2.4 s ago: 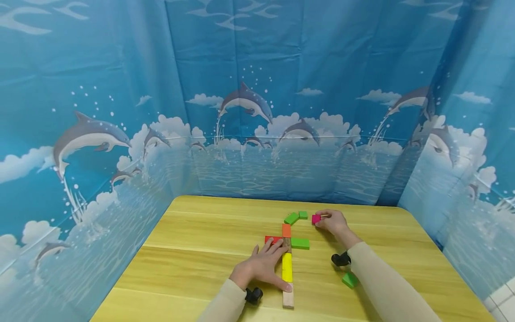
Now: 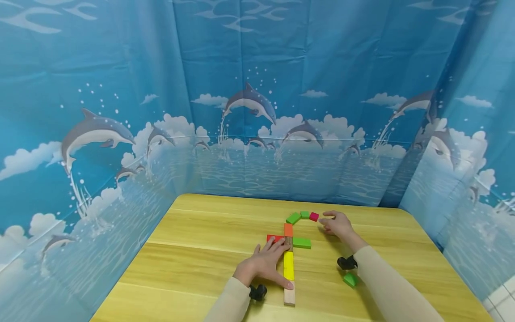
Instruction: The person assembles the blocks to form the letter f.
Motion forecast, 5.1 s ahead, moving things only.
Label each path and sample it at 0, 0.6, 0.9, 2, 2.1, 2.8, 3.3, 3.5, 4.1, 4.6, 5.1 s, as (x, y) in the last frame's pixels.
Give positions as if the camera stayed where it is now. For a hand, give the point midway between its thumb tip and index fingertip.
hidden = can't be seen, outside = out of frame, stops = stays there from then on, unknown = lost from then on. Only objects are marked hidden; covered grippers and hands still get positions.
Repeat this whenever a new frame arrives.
green rectangular block: (350, 280) (350, 280) (350, 280) (350, 280) (350, 280) (352, 280) (351, 280) (351, 280) (350, 275) (348, 269) (343, 262)
right hand: (329, 217) (335, 221) (337, 230) (353, 269) (354, 270) (356, 276) (355, 276) (356, 277) (353, 272) (351, 265) (348, 258)

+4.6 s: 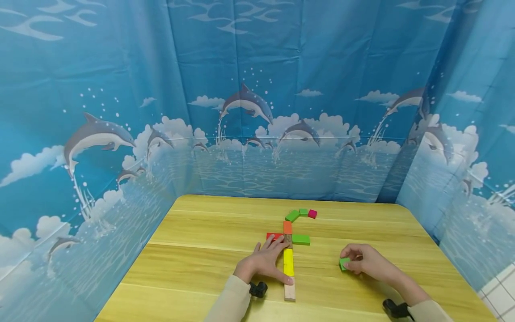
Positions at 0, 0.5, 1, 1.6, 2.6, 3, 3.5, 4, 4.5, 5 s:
green rectangular block: (345, 264) (341, 257) (337, 250) (335, 239) (328, 230) (325, 224) (320, 220) stops
right hand: (349, 260) (346, 254) (342, 247) (339, 235) (334, 226) (332, 221) stops

